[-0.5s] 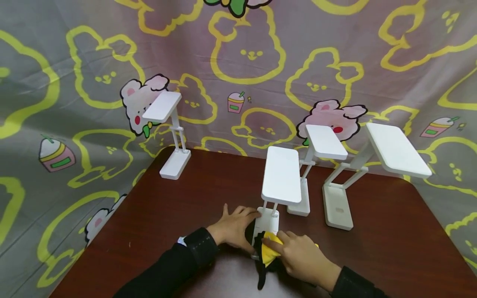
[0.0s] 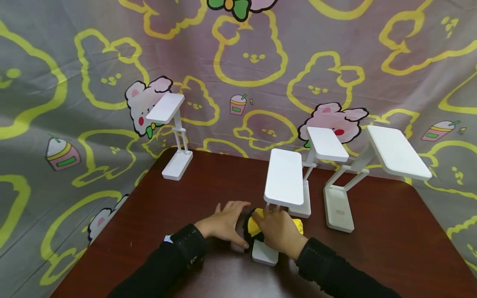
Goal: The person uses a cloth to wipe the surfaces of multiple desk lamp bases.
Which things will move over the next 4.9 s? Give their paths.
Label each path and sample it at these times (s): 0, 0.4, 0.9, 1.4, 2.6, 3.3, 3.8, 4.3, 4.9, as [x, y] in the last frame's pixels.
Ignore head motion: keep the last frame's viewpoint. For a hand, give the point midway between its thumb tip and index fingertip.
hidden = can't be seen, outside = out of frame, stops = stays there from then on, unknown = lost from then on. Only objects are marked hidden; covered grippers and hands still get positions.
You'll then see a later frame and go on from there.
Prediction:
yellow and black cloth: [258, 225] [254, 231] [255, 250] [286, 232] [281, 259] [300, 267] [314, 265] [308, 258] [315, 252]
white folding desk lamp: [280, 200] [280, 201] [290, 204] [290, 204] [294, 200] [290, 165] [287, 159] stops
white folding desk lamp: [178, 132] [178, 132] [178, 132] [178, 132] [178, 132] [178, 132] [178, 132] [182, 138] [186, 145]
left hand: [248, 223] [267, 202] [269, 206] [269, 207] [271, 205] [267, 178] [267, 170] unknown
right hand: [256, 225] [254, 226] [252, 254] [252, 227] [278, 255] [295, 268] [305, 269] [307, 258] [311, 249]

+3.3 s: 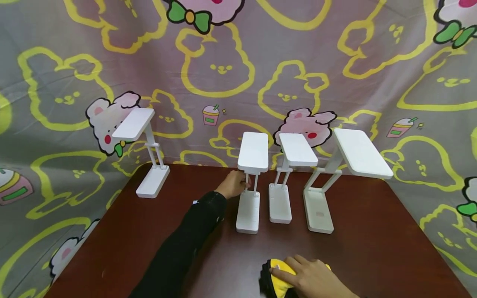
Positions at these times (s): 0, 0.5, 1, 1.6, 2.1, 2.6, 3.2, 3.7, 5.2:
yellow and black cloth: [280, 277] [294, 274] [288, 266] [294, 260] [297, 265] [288, 262] [263, 257] [265, 284] [262, 262]
white folding desk lamp: [151, 147] [151, 147] [155, 152] [160, 159] [194, 209] [256, 235] [265, 235] stops
right hand: [276, 278] [285, 279] [288, 266] [290, 257] [290, 260] [286, 259] [261, 254] [260, 282] [258, 260]

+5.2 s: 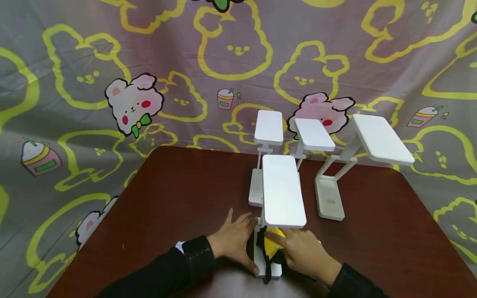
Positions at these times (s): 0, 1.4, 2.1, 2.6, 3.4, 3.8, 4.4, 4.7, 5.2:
yellow and black cloth: [273, 244] [295, 251] [297, 251] [289, 275] [256, 283] [280, 287] [264, 287] [290, 286] [309, 244]
white folding desk lamp: [279, 219] [275, 217] [275, 216] [274, 213] [273, 214] [274, 215] [275, 216] [275, 218] [274, 230]
right hand: [269, 242] [281, 229] [280, 232] [283, 269] [249, 293] [274, 288] [257, 292] [286, 285] [281, 221]

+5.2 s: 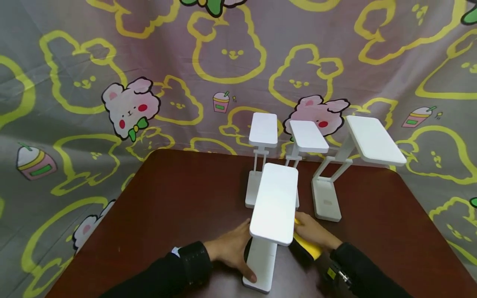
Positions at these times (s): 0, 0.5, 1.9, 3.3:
yellow and black cloth: [306, 246] [306, 244] [280, 280] [330, 255]
white folding desk lamp: [271, 232] [270, 232] [278, 226] [195, 185]
left hand: [256, 246] [254, 248] [256, 247] [194, 214]
right hand: [278, 222] [274, 224] [276, 276] [328, 254]

